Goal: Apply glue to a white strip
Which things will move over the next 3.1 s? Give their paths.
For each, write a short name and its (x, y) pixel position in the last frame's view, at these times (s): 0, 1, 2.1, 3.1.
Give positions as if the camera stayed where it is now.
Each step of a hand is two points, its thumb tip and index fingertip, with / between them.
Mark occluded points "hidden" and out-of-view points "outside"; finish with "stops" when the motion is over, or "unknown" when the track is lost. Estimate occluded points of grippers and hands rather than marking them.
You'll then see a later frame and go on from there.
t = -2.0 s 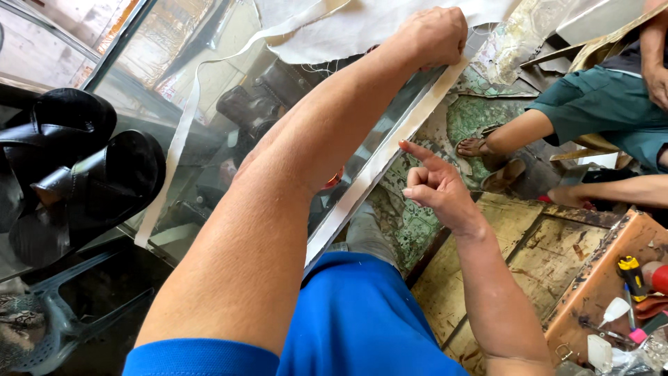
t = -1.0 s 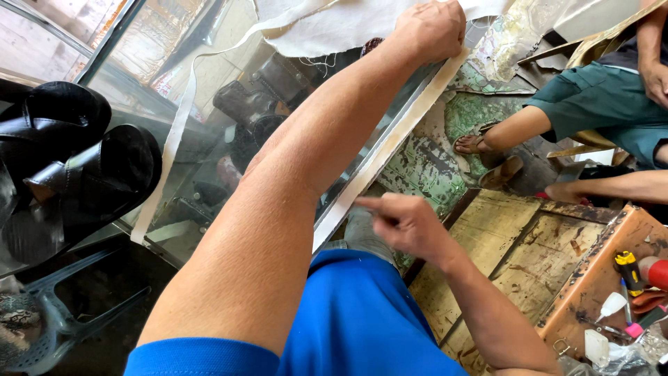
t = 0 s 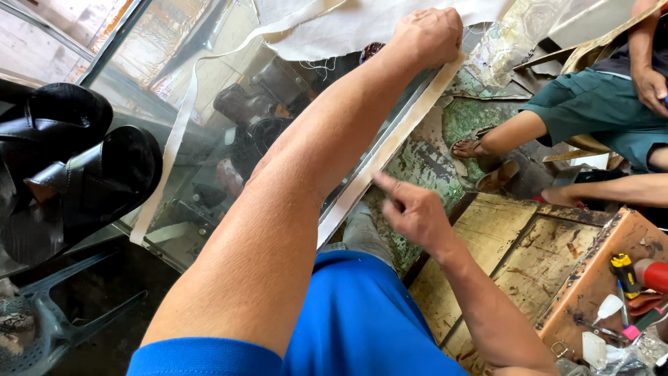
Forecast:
long white fabric strip coated with glue: (373, 168) (374, 169) (375, 172) (398, 143)
left hand: (451, 46)/(455, 39) (455, 39)/(454, 34) (454, 37)/(453, 40) (451, 53)/(453, 57)
right hand: (394, 195)/(382, 162) (401, 182)/(382, 151) (371, 234)/(349, 207) (356, 183)/(344, 172)

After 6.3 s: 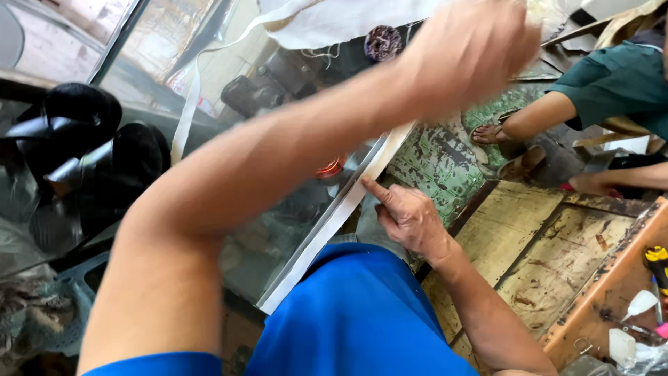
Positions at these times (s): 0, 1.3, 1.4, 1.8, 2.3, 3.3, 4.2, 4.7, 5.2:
long white fabric strip coated with glue: (373, 173) (368, 183) (369, 180) (366, 180) (366, 182) (370, 179) (387, 155) (420, 107) (394, 127)
left hand: (581, 39)/(543, 44) (340, 248)/(346, 221) (339, 250)/(345, 223) (337, 254)/(339, 227) (336, 253)/(336, 225) (336, 256)/(336, 227) (341, 253)/(341, 224) (366, 203)/(379, 185) (344, 225)/(352, 226)
right hand: (380, 206)/(363, 181) (386, 201)/(370, 185) (379, 206)/(362, 186) (367, 209)/(353, 188) (363, 216)/(346, 197) (368, 214)/(350, 198) (486, 20)/outside outside outside

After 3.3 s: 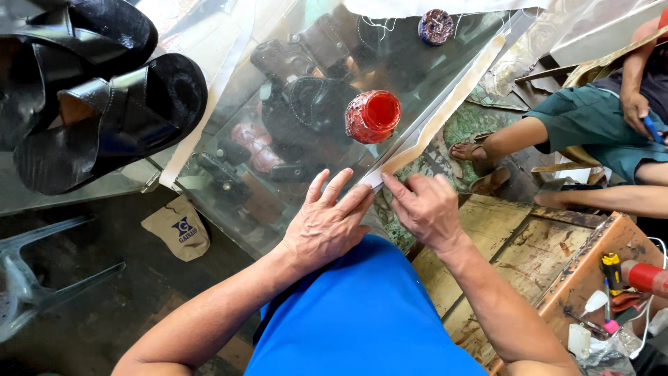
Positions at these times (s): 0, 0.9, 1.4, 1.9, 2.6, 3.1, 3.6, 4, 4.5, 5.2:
long white fabric strip coated with glue: (402, 159) (420, 138) (449, 100) (454, 101) (401, 155) (415, 141) (425, 131) (424, 132) (429, 127) (429, 127)
left hand: (362, 229)/(371, 198) (370, 227)/(376, 195) (402, 178)/(418, 161) (393, 190)/(400, 192) (348, 217)/(341, 212) (383, 195)/(397, 180) (383, 215)/(395, 181) stops
right hand: (397, 192)/(383, 173) (528, 26)/outside outside outside (413, 121)/(399, 118) (430, 121)/(408, 101) (442, 178)/(443, 141) (417, 182)/(410, 147) (437, 160)/(431, 128) (421, 169)/(407, 148)

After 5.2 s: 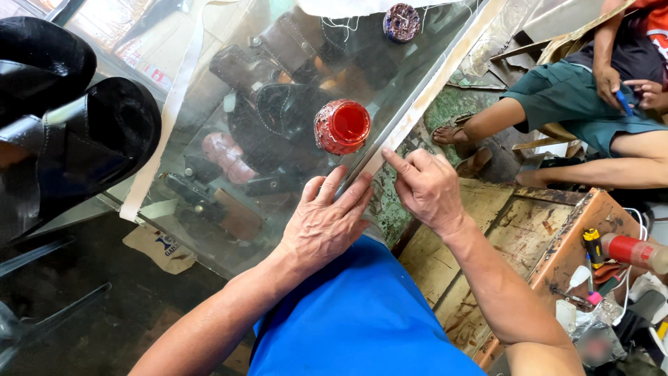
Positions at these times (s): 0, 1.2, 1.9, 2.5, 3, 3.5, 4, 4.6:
long white fabric strip coated with glue: (403, 129) (393, 144) (377, 159) (398, 135) stops
right hand: (400, 171)/(383, 151) (412, 122)/(386, 107) (388, 148)/(364, 133) (400, 192)/(390, 164) (395, 182)/(388, 146) (424, 149)/(414, 118) (448, 118)/(434, 94) (399, 175)/(381, 151)

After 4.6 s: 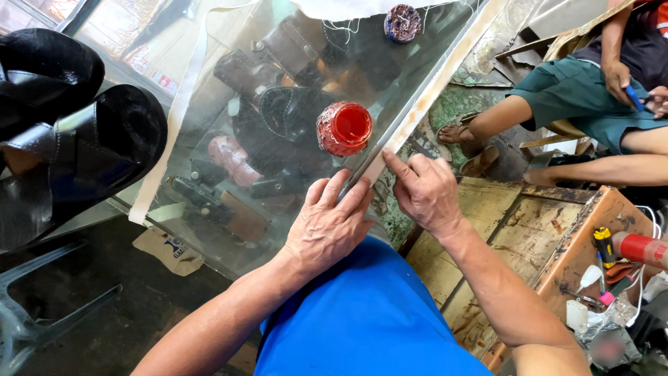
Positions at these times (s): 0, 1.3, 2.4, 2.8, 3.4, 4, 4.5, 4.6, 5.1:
long white fabric strip coated with glue: (400, 137) (400, 137) (399, 137) (400, 136) (399, 137) (400, 137) (373, 164) (371, 170) (382, 164)
left hand: (367, 219)/(369, 193) (366, 220)/(369, 192) (366, 220)/(366, 194) (365, 214)/(366, 191) (368, 218)/(366, 193) (368, 222)/(368, 195) (369, 217)/(372, 188) (366, 223)/(372, 194) (338, 253)/(344, 224)
right hand: (402, 175)/(383, 151) (416, 152)/(399, 131) (430, 131)/(411, 108) (466, 105)/(467, 76) (446, 117)/(434, 95) (456, 108)/(452, 80) (385, 143)/(350, 113) (379, 136)/(346, 114) (388, 138)/(366, 119)

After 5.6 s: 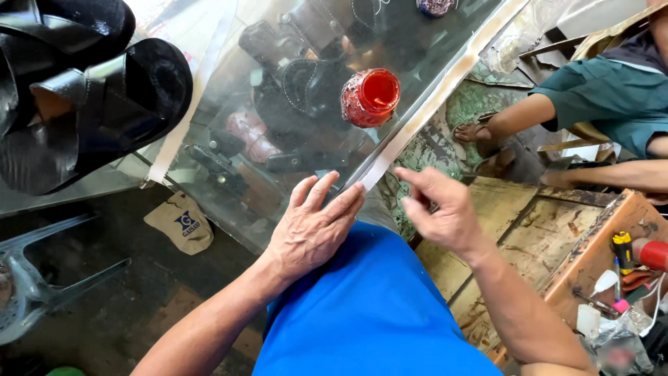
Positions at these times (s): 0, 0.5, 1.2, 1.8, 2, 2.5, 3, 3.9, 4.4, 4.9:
long white fabric strip coated with glue: (416, 122) (414, 124) (413, 125) (415, 122) (415, 122) (415, 124) (414, 123) (391, 150) (397, 147) (415, 125)
left hand: (351, 220)/(363, 200) (352, 221)/(361, 198) (352, 222)/(359, 201) (351, 221)/(361, 199) (349, 222)/(360, 201) (331, 232)/(346, 219) (327, 229)/(336, 222) (333, 238)/(336, 224) (349, 233)/(350, 210) (348, 226)/(355, 208)
right hand: (408, 201)/(397, 176) (388, 196)/(379, 166) (425, 158)/(404, 132) (387, 196)/(369, 175) (392, 192)/(375, 168) (398, 185)/(377, 160) (420, 155)/(398, 129) (415, 115)/(387, 86) (416, 97)/(394, 81) (405, 193)/(399, 160)

